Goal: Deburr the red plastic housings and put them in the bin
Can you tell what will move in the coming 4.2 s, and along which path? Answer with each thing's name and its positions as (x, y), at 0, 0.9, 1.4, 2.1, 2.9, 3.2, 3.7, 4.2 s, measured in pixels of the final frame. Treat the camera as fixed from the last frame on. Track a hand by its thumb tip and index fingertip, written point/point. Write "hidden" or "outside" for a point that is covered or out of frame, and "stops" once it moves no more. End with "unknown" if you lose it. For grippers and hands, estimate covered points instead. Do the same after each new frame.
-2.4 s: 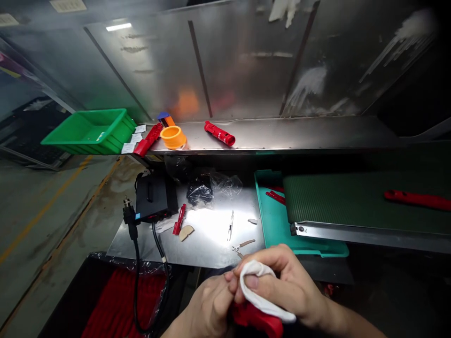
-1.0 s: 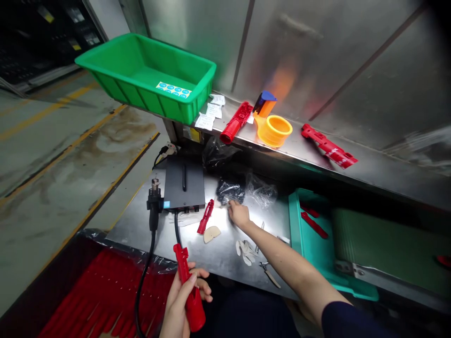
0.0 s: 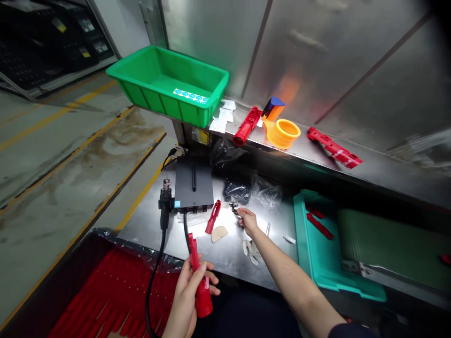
red plastic housing: (199, 277) (330, 293) (407, 313) (405, 307) (364, 282) (352, 264) (327, 253) (333, 257)
small black plastic insert: (236, 211) (350, 289) (414, 303) outside (384, 319) (392, 314) (360, 295) hidden
left hand: (210, 261)/(203, 256) (363, 291)/(324, 274) (447, 313)/(383, 279) (416, 295)/(378, 260) (393, 314)/(340, 245) (386, 306)/(327, 235) (357, 288)/(305, 229) (359, 297)/(333, 245)
right hand: (236, 207)/(236, 208) (362, 285)/(343, 277) (423, 309)/(414, 301) outside (412, 325)/(430, 320) (411, 330)/(422, 328) (373, 308)/(390, 296) (352, 296)/(348, 264)

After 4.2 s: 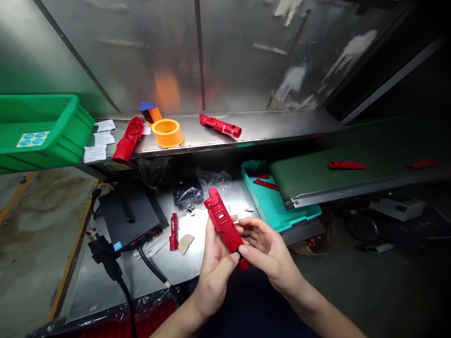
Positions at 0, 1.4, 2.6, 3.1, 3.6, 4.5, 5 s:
red plastic housing: (225, 226) (230, 243) (246, 237) (221, 241) (185, 251) (210, 251) (253, 243)
metal cutting pliers: hidden (278, 248) (272, 252) (240, 251) (246, 243) (251, 245) (251, 245)
small white wad: (249, 210) (249, 210) (249, 210) (249, 210) (249, 210) (240, 208) (290, 211)
left hand: (240, 249)/(227, 215) (226, 229)/(225, 223) (242, 227)/(235, 218) (216, 229)/(218, 228) (202, 248)/(192, 237) (226, 250)/(220, 225) (276, 250)/(257, 228)
right hand: (239, 250)/(239, 224) (269, 245)/(264, 248) (259, 243)/(256, 240) (243, 245)/(238, 242) (244, 242)/(244, 234) (239, 207)/(238, 209) (273, 220)/(270, 222)

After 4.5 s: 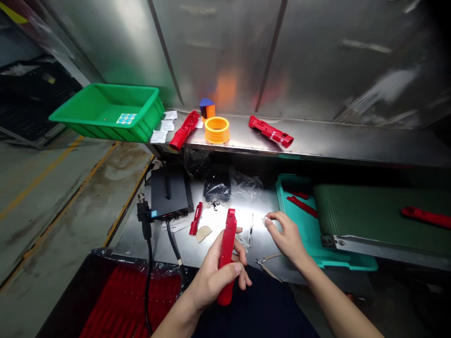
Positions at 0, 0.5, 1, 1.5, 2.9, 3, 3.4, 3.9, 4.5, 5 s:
red plastic housing: (227, 255) (274, 267) (284, 281) (282, 279) (279, 292) (280, 293) (275, 288) (208, 260) (190, 255) (213, 252)
small white wad: (267, 222) (293, 252) (304, 255) (298, 252) (298, 274) (303, 275) (287, 276) (262, 234) (279, 237) (279, 237)
left hand: (244, 263)/(243, 233) (301, 290)/(283, 253) (313, 292)/(290, 263) (314, 296)/(290, 263) (276, 300)/(280, 275) (275, 299)/(277, 275) (266, 295)/(277, 278) (219, 250)/(213, 238) (201, 247)/(202, 244) (224, 257)/(219, 255)
right hand: (266, 220)/(264, 222) (310, 257)/(307, 259) (330, 260)/(328, 265) (321, 256)/(318, 262) (324, 276)/(323, 290) (326, 277)/(326, 290) (303, 276)/(302, 289) (256, 231)/(260, 231) (235, 246)/(239, 247) (285, 283)/(287, 285)

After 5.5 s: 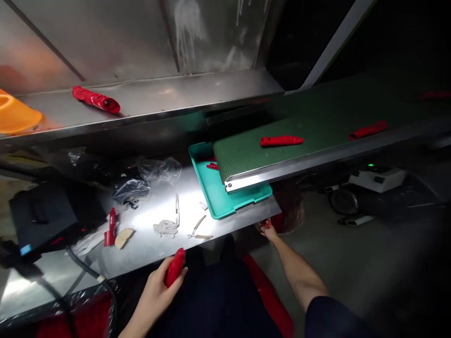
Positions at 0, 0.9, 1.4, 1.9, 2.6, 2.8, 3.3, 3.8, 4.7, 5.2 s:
red plastic housing: (175, 268) (205, 281) (196, 266) (167, 291) (87, 278) (52, 283) outside (14, 260) outside outside
silver utility knife: (177, 210) (177, 210) (177, 210) (177, 210) (177, 210) (179, 213) (154, 212) outside (35, 267) (28, 269)
orange-red air blow gun: (266, 224) (274, 266) (280, 236) (268, 225) hidden hidden hidden hidden hidden hidden
left hand: (184, 268)/(181, 268) (201, 285)/(206, 278) (207, 272)/(202, 262) (167, 258)/(175, 265) (89, 255)/(101, 260) (48, 263)/(67, 267) outside/(6, 264) (22, 265)/(58, 235) outside outside
right hand: (261, 218)/(263, 217) (271, 275)/(283, 276) (272, 232)/(273, 230) (251, 217)/(252, 216) (179, 218)/(183, 217) (174, 208)/(179, 205) (144, 201)/(153, 198) (12, 223)/(5, 233) (48, 274)/outside (39, 275)/outside

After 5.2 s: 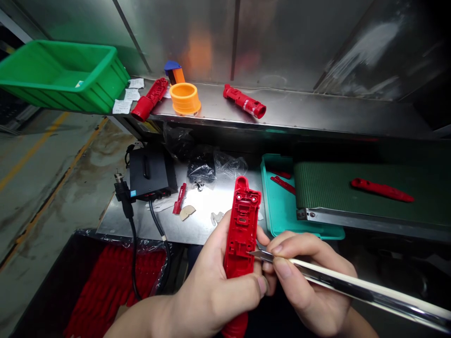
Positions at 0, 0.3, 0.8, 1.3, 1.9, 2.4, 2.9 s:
left hand: (281, 284)/(262, 247) (280, 282)/(263, 245) (279, 285)/(263, 243) (278, 285)/(262, 243) (279, 289)/(264, 243) (279, 290)/(264, 247) (278, 293)/(263, 250)

